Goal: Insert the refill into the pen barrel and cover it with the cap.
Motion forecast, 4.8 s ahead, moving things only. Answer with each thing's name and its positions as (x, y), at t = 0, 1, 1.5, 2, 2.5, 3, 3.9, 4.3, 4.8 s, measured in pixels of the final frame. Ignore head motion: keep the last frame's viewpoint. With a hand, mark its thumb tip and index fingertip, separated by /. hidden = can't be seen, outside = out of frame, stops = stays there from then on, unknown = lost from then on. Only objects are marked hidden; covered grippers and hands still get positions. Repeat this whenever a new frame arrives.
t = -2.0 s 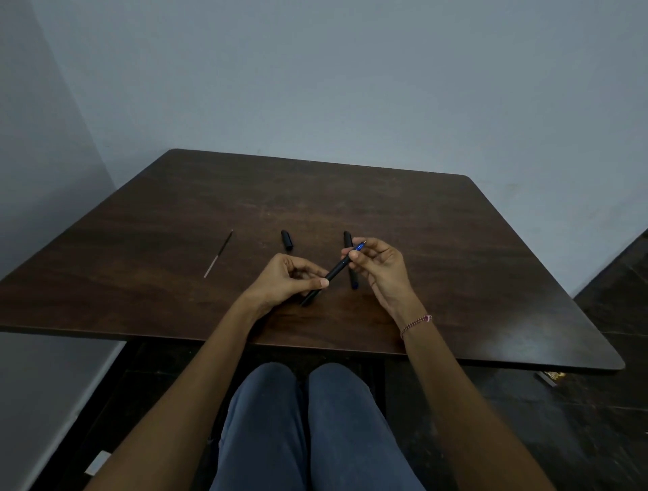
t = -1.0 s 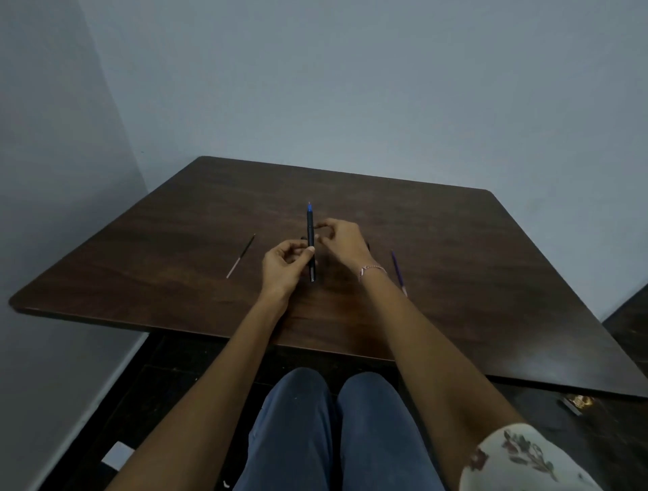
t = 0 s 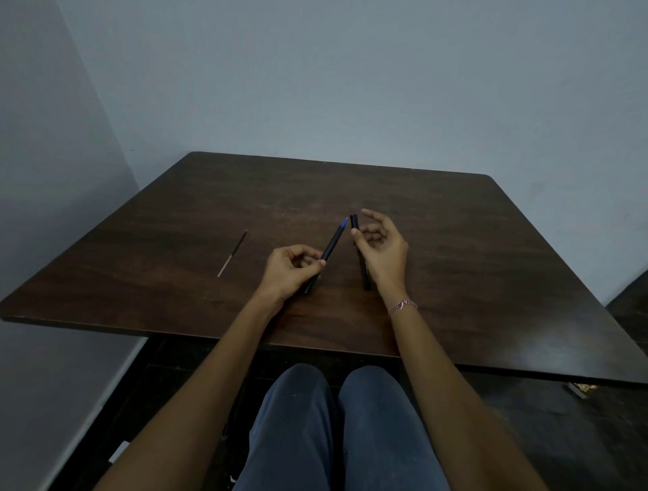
black pen cap: (354, 223) (353, 263) hidden hidden hidden hidden (399, 235) (384, 228) (386, 230)
right hand: (355, 232)/(364, 213) (370, 227)/(374, 216) (352, 275)/(345, 264) (341, 299)/(357, 328) (355, 297)/(369, 320) (373, 310)/(387, 336) (392, 230)/(393, 215) (380, 231)/(384, 225) (388, 226)/(392, 216)

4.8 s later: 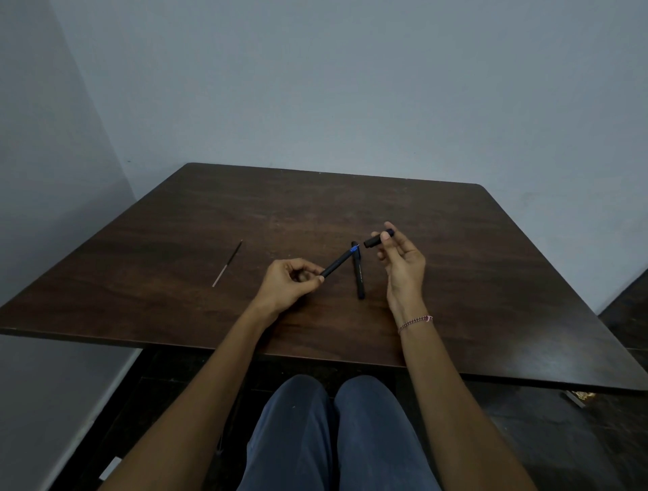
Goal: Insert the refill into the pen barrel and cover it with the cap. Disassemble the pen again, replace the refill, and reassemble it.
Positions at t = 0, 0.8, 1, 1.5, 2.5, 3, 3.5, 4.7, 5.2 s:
black pen with blue tip: (331, 267) (335, 267) (334, 268) (331, 268) (341, 262) (436, 264) (471, 276) (466, 280) (466, 280)
black pen cap: (378, 239) (361, 244) (357, 246) (346, 239) (359, 233) (438, 237) (462, 257) stops
black pen barrel: (358, 274) (358, 274) (358, 274) (358, 274) (358, 274) (358, 274) (358, 274) (360, 278) (340, 256)
black pen cap: (356, 254) (356, 254) (356, 254) (356, 254) (356, 254) (356, 254) (356, 254) hidden (346, 223)
left hand: (322, 280)/(324, 273) (323, 281)/(325, 275) (326, 282)/(327, 275) (329, 280)/(326, 270) (332, 285)/(332, 271) (433, 299)/(426, 265) (485, 308)/(473, 287) (372, 299)/(359, 259) (348, 283)/(338, 242)
right hand: (380, 236)/(385, 225) (361, 239)/(369, 233) (357, 241)/(363, 234) (331, 265)/(352, 223) (340, 252)/(362, 222) (429, 249)/(429, 230) (467, 241)/(454, 248) (356, 246)/(349, 239) (341, 242)/(335, 241)

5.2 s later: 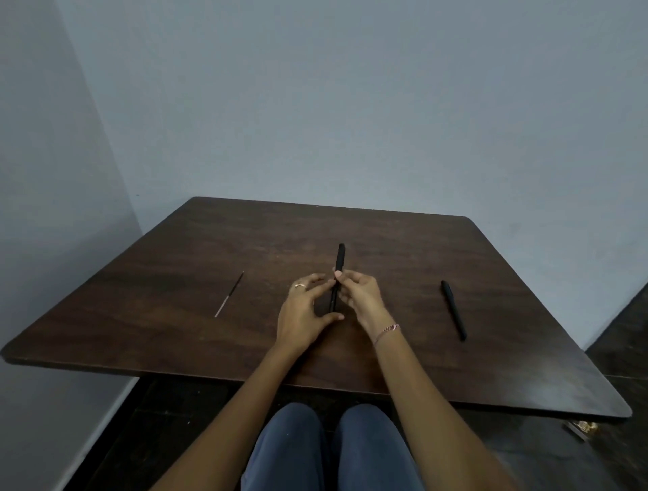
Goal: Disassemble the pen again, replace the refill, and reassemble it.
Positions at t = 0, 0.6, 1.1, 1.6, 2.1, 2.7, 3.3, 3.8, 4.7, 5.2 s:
black pen barrel: (335, 288) (327, 289) (321, 298) (325, 292) (335, 299) (327, 305) (324, 311) stops
black pen cap: (340, 256) (317, 261) (315, 258) (281, 261) (304, 278) hidden hidden hidden hidden hidden
blue and black pen tip section: hidden hidden hidden (311, 268) (325, 262) (311, 268) (307, 272) (311, 271) stops
left hand: (343, 313)/(333, 274) (313, 261)/(327, 256) (317, 256)/(324, 256) (281, 261)/(283, 258) (306, 276)/(296, 269) (303, 268)/(315, 263) (311, 272)/(309, 274) (300, 275)/(317, 261) (315, 276)/(314, 260) (312, 271)/(315, 256)
right hand: (336, 274)/(331, 272) (322, 286)/(320, 288) (317, 292)/(318, 294) (317, 289)/(321, 292) (326, 281)/(327, 282) (315, 288)/(314, 292) (313, 292)/(308, 296) (313, 291)/(314, 296) stops

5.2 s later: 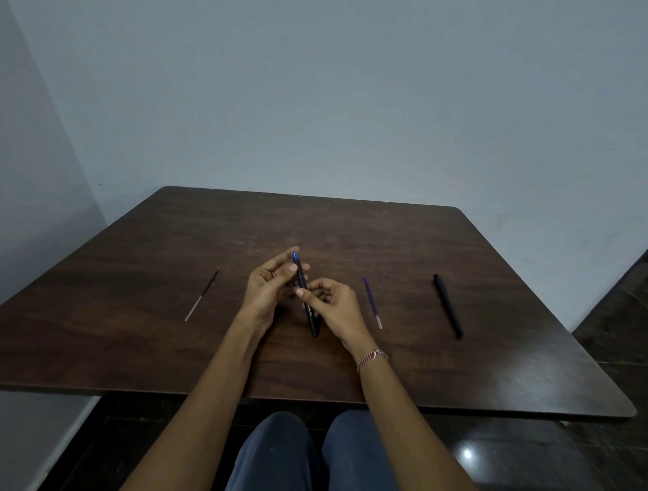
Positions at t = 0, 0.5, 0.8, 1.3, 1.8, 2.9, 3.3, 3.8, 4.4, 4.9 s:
blue and black pen tip section: (298, 263) (293, 265) (292, 265) (289, 263) (268, 260) (275, 282) (272, 289) stops
blue ink refill: hidden hidden hidden hidden (286, 287) (305, 269) (306, 268) (300, 271) (283, 265) (268, 247)
left hand: (296, 268)/(299, 251) (289, 268)/(296, 253) (292, 265)/(293, 250) (287, 266)/(286, 257) (268, 255)/(260, 250) (275, 277)/(269, 275) (254, 259)/(253, 265) (296, 268)/(297, 266) (282, 258)/(281, 259) (258, 230)/(254, 230)
right hand: (297, 290)/(299, 293) (295, 292)/(299, 293) (295, 293)/(299, 293) (295, 295)/(296, 276) (291, 304)/(293, 291) (300, 287)/(310, 267) (300, 287)/(313, 270) (296, 297)/(309, 283) (291, 301)/(300, 287) (291, 301)/(297, 293)

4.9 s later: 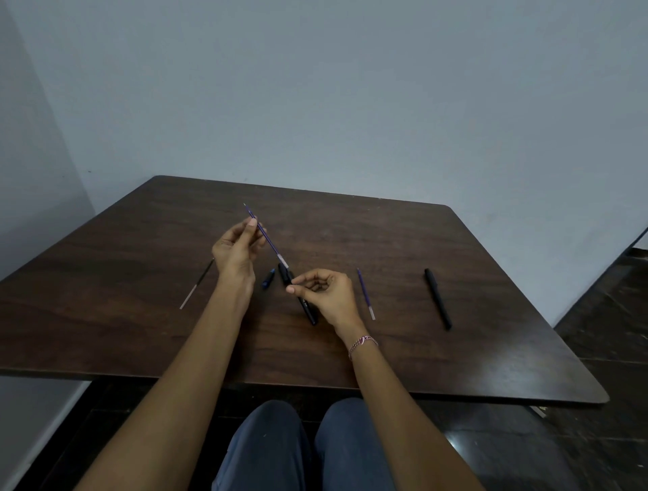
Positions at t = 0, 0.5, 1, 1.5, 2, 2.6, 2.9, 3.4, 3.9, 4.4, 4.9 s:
black pen barrel: (303, 300) (304, 298) (305, 296) (308, 289) (307, 283) (306, 286) (306, 285) (305, 285) (306, 290) stops
blue ink refill: (266, 236) (210, 245) (184, 282) stops
blue ink refill: (366, 294) (366, 294) (366, 294) (366, 294) (366, 294) (366, 294) (367, 295) (354, 273) (367, 260) (367, 258) (336, 267)
left hand: (255, 221)/(251, 220) (216, 225)/(213, 226) (196, 265)/(185, 268) (282, 259)/(280, 258) (305, 283)/(304, 273) (309, 286)/(307, 275) (310, 285)/(309, 273) (311, 288)/(310, 273) (314, 296)/(313, 281) stops
right hand: (286, 291)/(293, 283) (287, 287)/(296, 278) (289, 284)/(298, 274) (300, 275)/(311, 265) (308, 271)/(308, 265) (353, 284)/(367, 279) (364, 288)/(376, 279) (355, 267)/(349, 267) (367, 258)/(364, 251) (364, 256)/(362, 248) (333, 267)/(329, 266)

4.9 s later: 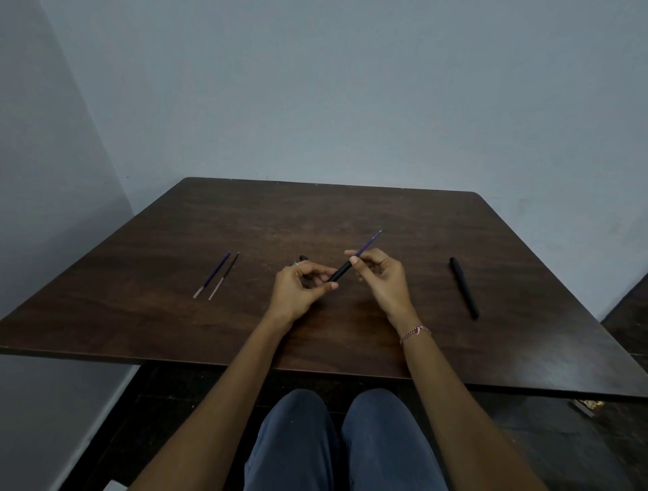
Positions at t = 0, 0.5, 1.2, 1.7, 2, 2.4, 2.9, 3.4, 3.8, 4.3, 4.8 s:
black pen barrel: (330, 280) (329, 280) (285, 253) (273, 253) (272, 253) (278, 253) (317, 268) (324, 278) (331, 287) stops
blue and black pen tip section: (289, 271) (289, 271) (289, 271) (289, 271) (290, 267) (292, 261) (350, 250) (371, 235) stops
blue ink refill: (355, 256) (350, 262) (282, 226) (262, 224) (260, 224) (264, 224) (310, 237) (335, 248) (350, 263) stops
left hand: (336, 287)/(335, 271) (336, 285)/(335, 270) (289, 253)/(280, 244) (276, 253)/(265, 246) (274, 252)/(264, 246) (281, 251)/(272, 247) (320, 269)/(315, 260) (326, 279)/(327, 269) (332, 289)/(336, 279) stops
right hand: (352, 257)/(348, 256) (357, 255)/(355, 255) (360, 248)/(362, 239) (289, 252)/(292, 252) (285, 253)/(290, 257) (289, 261)/(293, 259) (347, 253)/(356, 235) (369, 239)/(381, 224) stops

